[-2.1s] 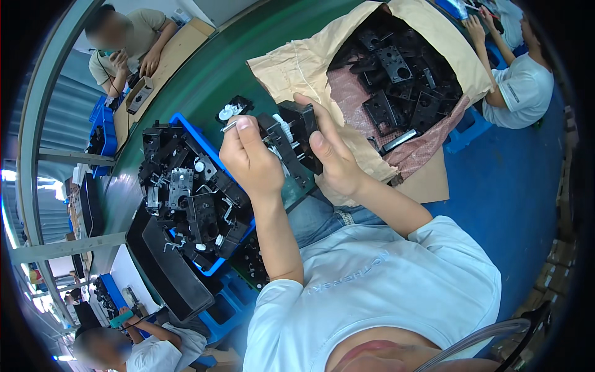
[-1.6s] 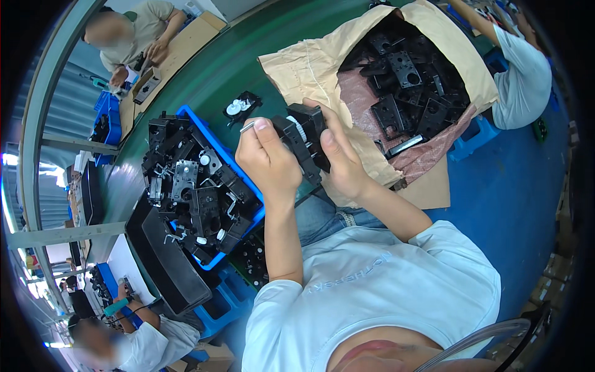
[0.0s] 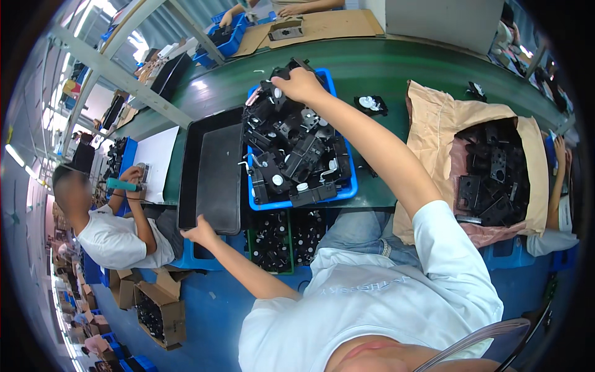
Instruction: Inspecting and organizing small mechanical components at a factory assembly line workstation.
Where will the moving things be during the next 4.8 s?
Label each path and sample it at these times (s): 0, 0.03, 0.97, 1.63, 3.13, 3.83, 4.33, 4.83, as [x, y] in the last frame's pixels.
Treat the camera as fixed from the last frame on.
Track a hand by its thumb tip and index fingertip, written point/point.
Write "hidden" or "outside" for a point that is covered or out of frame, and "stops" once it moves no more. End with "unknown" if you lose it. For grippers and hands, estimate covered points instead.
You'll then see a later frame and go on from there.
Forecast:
blue bin of black assemblies: [297, 141] [297, 141] [299, 137] hidden [301, 123] stops
black plastic tray: [214, 173] [213, 172] [161, 186] [283, 95] [315, 147] stops
gear mechanism with metal crank: [476, 91] [476, 91] [476, 91] [476, 91] [476, 91] [463, 73] [412, 210] [381, 176]
black plastic cover: hidden hidden hidden hidden [487, 206] [486, 187] [462, 198] [433, 187]
left hand: [196, 216]/[184, 224] [194, 219]/[185, 226] [182, 252]/[176, 245] [244, 203]/[232, 189] [389, 79]/[386, 78] [409, 51]/[397, 47] [411, 191]/[410, 191] [350, 147]/[362, 158]
right hand: [278, 78]/[291, 88] [276, 81]/[292, 90] [335, 111]/[328, 116] [273, 123]/[251, 126] [482, 204]/[484, 192] [483, 199]/[493, 187] [458, 217]/[465, 180] [434, 209]/[437, 172]

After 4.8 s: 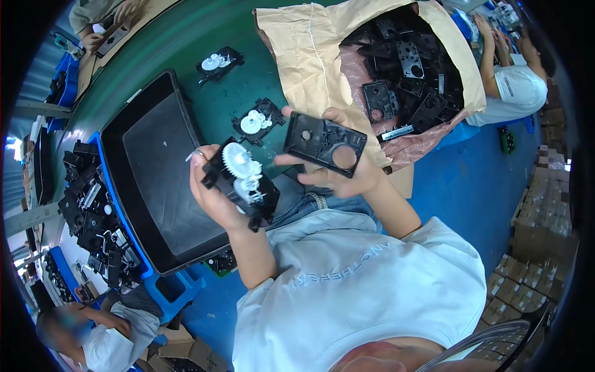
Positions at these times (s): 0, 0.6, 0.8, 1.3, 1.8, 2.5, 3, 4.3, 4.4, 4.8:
gear mechanism with metal crank: [241, 181] [265, 172] [266, 168] [275, 168] [270, 169] [167, 211] [257, 193] [184, 197] stops
black plastic cover: [324, 144] [295, 151] [295, 153] [299, 154] [287, 164] [170, 213] [256, 191] [194, 205] stops
gear mechanism with metal crank: [218, 63] [218, 63] [218, 63] [218, 63] [218, 63] [218, 63] [218, 63] [226, 52] [224, 54] [226, 169]
black plastic cover: [379, 100] [379, 100] [379, 100] [379, 100] [379, 100] [379, 100] [379, 100] [386, 97] [372, 95] [278, 132]
left hand: [192, 159]/[214, 159] [214, 149]/[237, 155] [218, 148]/[242, 157] [233, 144]/[252, 153] [235, 149]/[243, 146] [198, 216]/[178, 207] [277, 206]/[249, 188] [198, 60]/[191, 64] [198, 60]/[191, 64] [164, 141]/[188, 148]
right hand: [339, 174]/[323, 119] [305, 174]/[293, 146] [302, 178]/[288, 150] [317, 175]/[297, 145] [307, 185]/[272, 148] [373, 121]/[367, 106] [293, 162]/[260, 163] [387, 106]/[390, 86] [376, 106]/[371, 83] [288, 126]/[265, 108]

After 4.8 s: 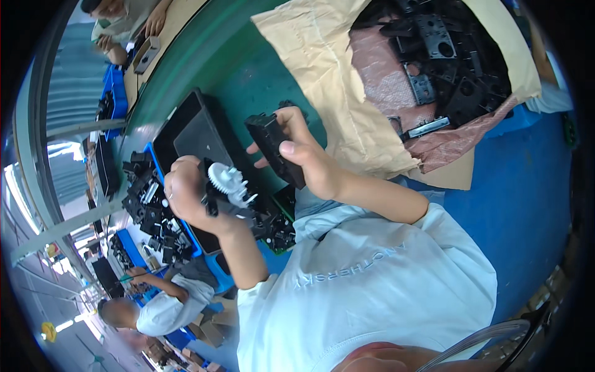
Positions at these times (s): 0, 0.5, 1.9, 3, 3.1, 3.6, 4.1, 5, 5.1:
gear mechanism with metal crank: [228, 189] [245, 183] [274, 151] [177, 153] [184, 151] [184, 163] stops
black plastic cover: [275, 149] [271, 169] [293, 146] [186, 156] [193, 152] [195, 160] stops
gear mechanism with metal crank: [288, 108] [288, 108] [288, 108] [288, 108] [288, 108] [288, 108] [285, 120] [262, 182] [262, 181]
black plastic cover: hidden hidden hidden hidden hidden hidden [414, 97] [283, 162] [283, 161]
left hand: [179, 174]/[200, 173] [198, 159]/[216, 171] [263, 140]/[254, 127] [181, 163]/[170, 154] [185, 156]/[175, 146] [255, 137]/[241, 133] [260, 137]/[256, 138] [218, 165]/[237, 166] unknown
right hand: [280, 144]/[267, 124] [267, 165]/[261, 146] [303, 120]/[284, 97] [393, 120]/[387, 102] [400, 119]/[394, 101] [384, 116]/[369, 97] [429, 111]/[403, 79] [285, 155]/[258, 148] [285, 156]/[258, 148]

